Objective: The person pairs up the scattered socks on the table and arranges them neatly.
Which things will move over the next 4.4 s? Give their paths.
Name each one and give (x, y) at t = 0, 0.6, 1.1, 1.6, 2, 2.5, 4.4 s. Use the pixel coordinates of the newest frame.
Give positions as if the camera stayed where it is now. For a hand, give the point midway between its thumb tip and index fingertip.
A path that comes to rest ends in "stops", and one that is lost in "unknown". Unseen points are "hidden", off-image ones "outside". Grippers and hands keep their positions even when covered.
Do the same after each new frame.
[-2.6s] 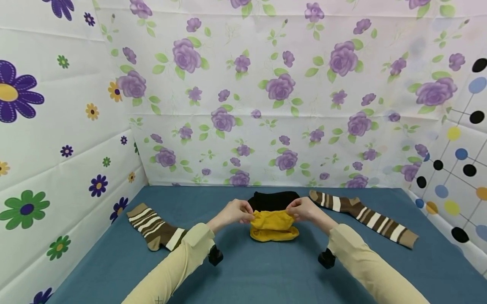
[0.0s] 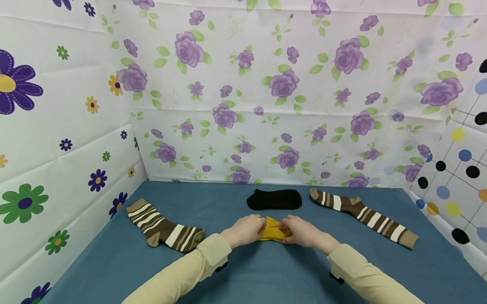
yellow ankle socks: (273, 230) (274, 225) (275, 220) stops
left hand: (260, 229) (260, 224) (261, 220) (261, 220) (253, 213) (230, 204) (144, 206)
right hand: (277, 233) (278, 227) (280, 221) (281, 220) (277, 217) (263, 210) (215, 232)

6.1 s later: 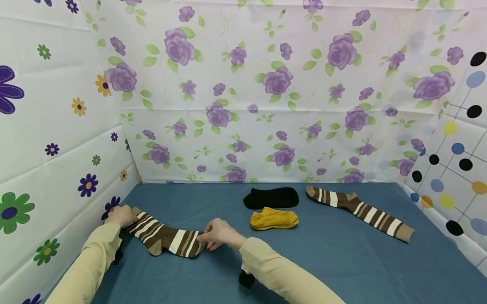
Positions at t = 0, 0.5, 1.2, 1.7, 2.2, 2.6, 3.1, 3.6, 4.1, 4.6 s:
brown striped sock: (163, 236) (166, 236) (167, 236) (167, 237) (172, 235) (179, 230) (187, 227) (196, 223) (207, 221) (221, 222)
right hand: (199, 236) (205, 238) (209, 240) (209, 233) (213, 227) (221, 220) (229, 217) (239, 210) (250, 206) (264, 204)

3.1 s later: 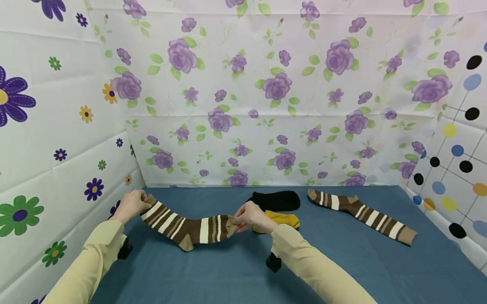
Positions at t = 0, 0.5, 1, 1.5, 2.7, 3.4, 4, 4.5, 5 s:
brown striped sock: (189, 230) (198, 226) (209, 224) (222, 224) (245, 228) (258, 231) (264, 239) (272, 243) (276, 249)
left hand: (147, 203) (154, 200) (162, 197) (174, 200) (193, 207) (203, 212) (208, 219) (215, 224) (219, 230)
right hand: (231, 220) (240, 213) (251, 209) (265, 207) (288, 207) (300, 211) (307, 216) (315, 220) (319, 225)

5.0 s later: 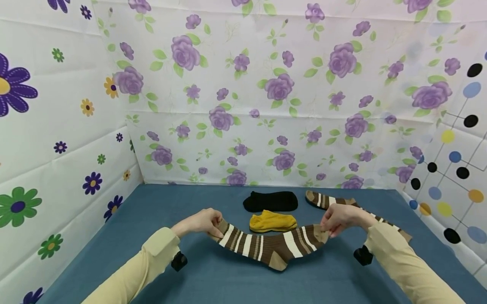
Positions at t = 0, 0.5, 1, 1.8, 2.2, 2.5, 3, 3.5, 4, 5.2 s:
left hand: (217, 228) (218, 232) (218, 235) (220, 237) (220, 239) (220, 240) (220, 236) (226, 218) (236, 213) (268, 214)
right hand: (317, 226) (317, 228) (316, 229) (315, 230) (314, 230) (314, 230) (313, 229) (322, 221) (335, 218) (368, 225)

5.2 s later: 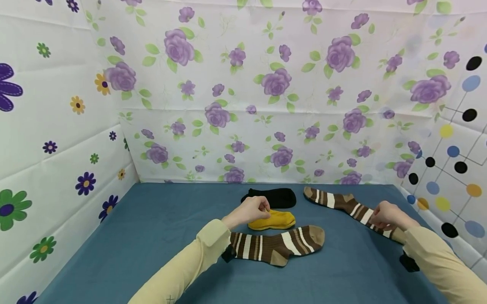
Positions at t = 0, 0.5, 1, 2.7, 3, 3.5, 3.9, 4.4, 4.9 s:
left hand: (266, 212) (282, 216) (292, 221) (339, 237) (340, 240) (343, 245) (347, 244) (345, 238) (339, 236)

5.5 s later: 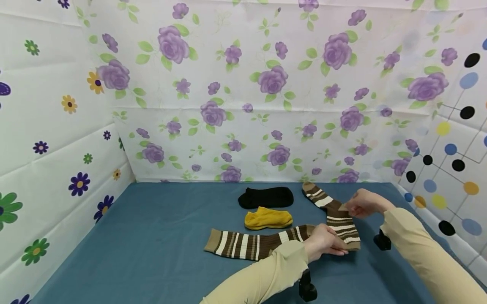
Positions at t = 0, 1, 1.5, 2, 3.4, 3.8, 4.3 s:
brown striped sock: (337, 212) (339, 214) (354, 225) stops
left hand: (334, 239) (333, 242) (335, 251) (331, 252) (328, 252) stops
right hand: (340, 208) (346, 211) (363, 224) unknown

